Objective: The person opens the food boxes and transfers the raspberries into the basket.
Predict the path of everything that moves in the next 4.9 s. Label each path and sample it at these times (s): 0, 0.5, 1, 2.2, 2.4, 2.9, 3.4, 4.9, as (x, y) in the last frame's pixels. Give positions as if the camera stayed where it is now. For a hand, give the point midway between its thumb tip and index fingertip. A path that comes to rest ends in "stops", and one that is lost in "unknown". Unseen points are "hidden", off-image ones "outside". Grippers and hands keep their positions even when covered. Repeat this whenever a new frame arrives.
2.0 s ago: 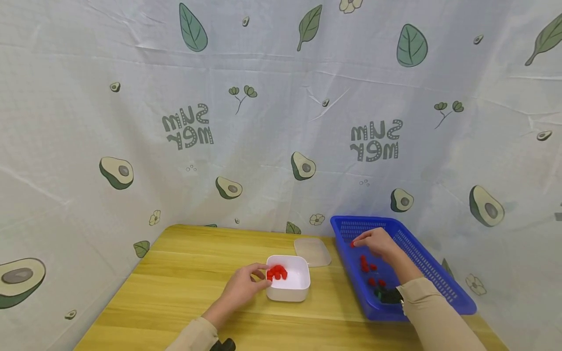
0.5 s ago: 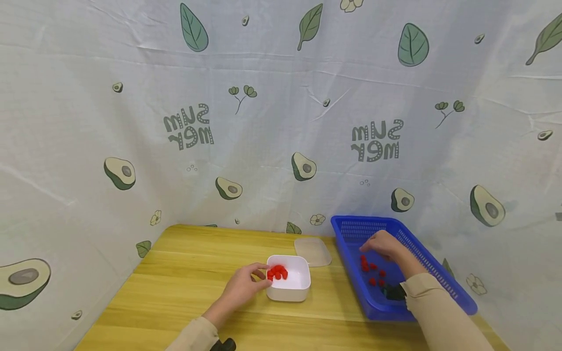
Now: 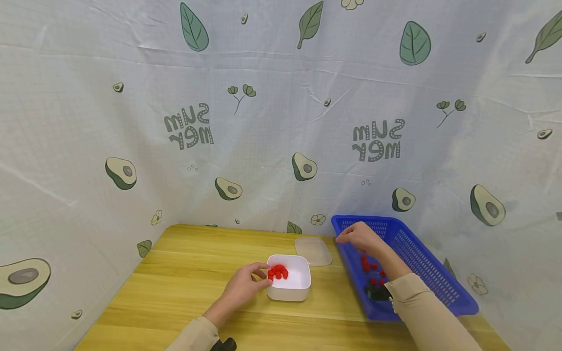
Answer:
right hand: (348, 242) (329, 246) (313, 257) (298, 275) (299, 276) (298, 274) stops

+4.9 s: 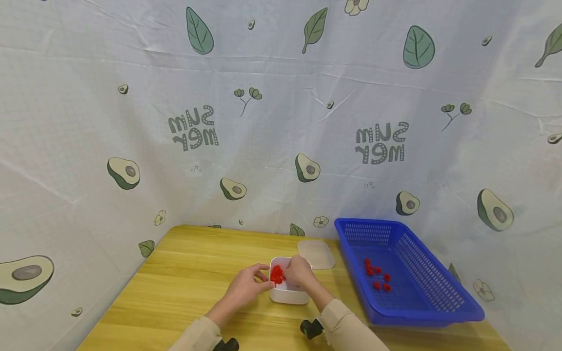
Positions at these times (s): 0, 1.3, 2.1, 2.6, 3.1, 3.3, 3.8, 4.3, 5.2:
red raspberry: (284, 277) (304, 251) (338, 238) (360, 242) (370, 251) (374, 254) (380, 265) hidden hidden
right hand: (296, 275) (315, 252) (350, 239) (377, 245) (390, 253) (392, 258) (398, 267) (389, 259) (343, 242)

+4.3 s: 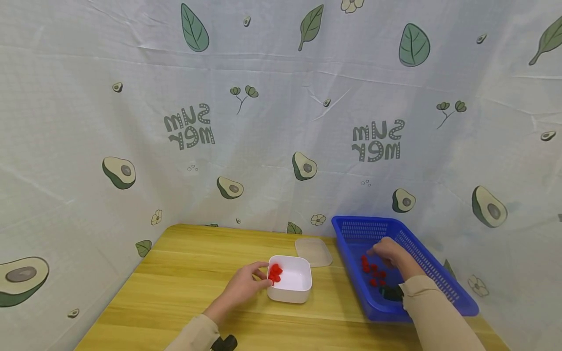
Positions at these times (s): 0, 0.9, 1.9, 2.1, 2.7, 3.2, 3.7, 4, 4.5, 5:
right hand: (385, 256) (340, 240) (305, 254) (300, 257) (289, 266) (289, 274) stops

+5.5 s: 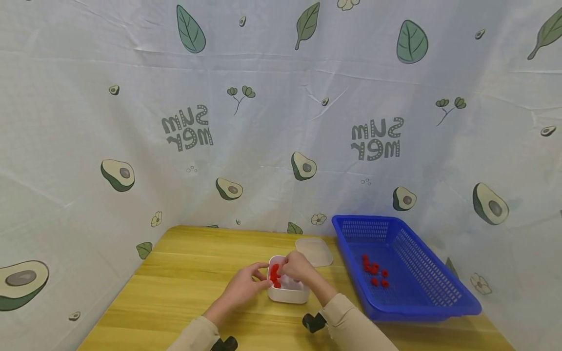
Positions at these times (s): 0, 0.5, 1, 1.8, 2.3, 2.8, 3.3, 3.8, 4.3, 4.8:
red raspberry: (279, 274) (282, 264) (294, 254) (325, 240) (346, 239) (362, 243) (374, 253) (377, 262) hidden hidden
right hand: (289, 275) (291, 266) (305, 254) (337, 242) (359, 241) (379, 248) (393, 256) (399, 262) (390, 255) (369, 246)

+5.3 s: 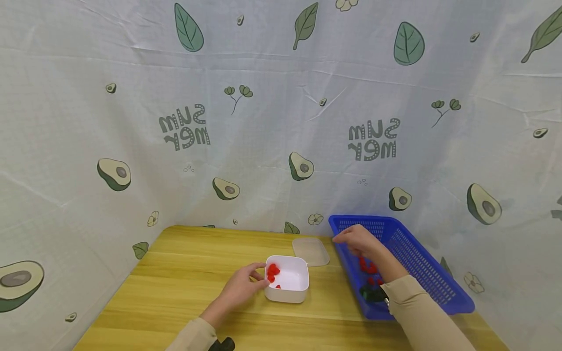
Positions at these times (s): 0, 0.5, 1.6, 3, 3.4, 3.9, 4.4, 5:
red raspberry: (278, 287) (278, 287) (278, 287) hidden hidden hidden hidden (278, 275)
right hand: (345, 244) (331, 246) (300, 260) (285, 290) (287, 291) (282, 289) (282, 288) (289, 278)

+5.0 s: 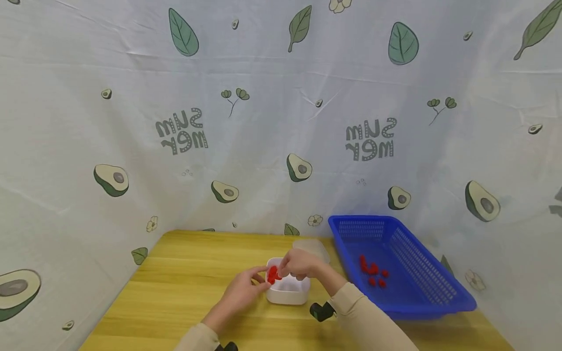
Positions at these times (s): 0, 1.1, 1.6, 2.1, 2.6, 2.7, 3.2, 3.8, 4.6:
red raspberry: (278, 277) (306, 256) (329, 247) (347, 238) (362, 241) (365, 242) (371, 251) hidden hidden
right hand: (289, 280) (317, 258) (340, 250) (359, 241) (375, 245) (380, 248) (390, 254) (387, 253) (349, 243)

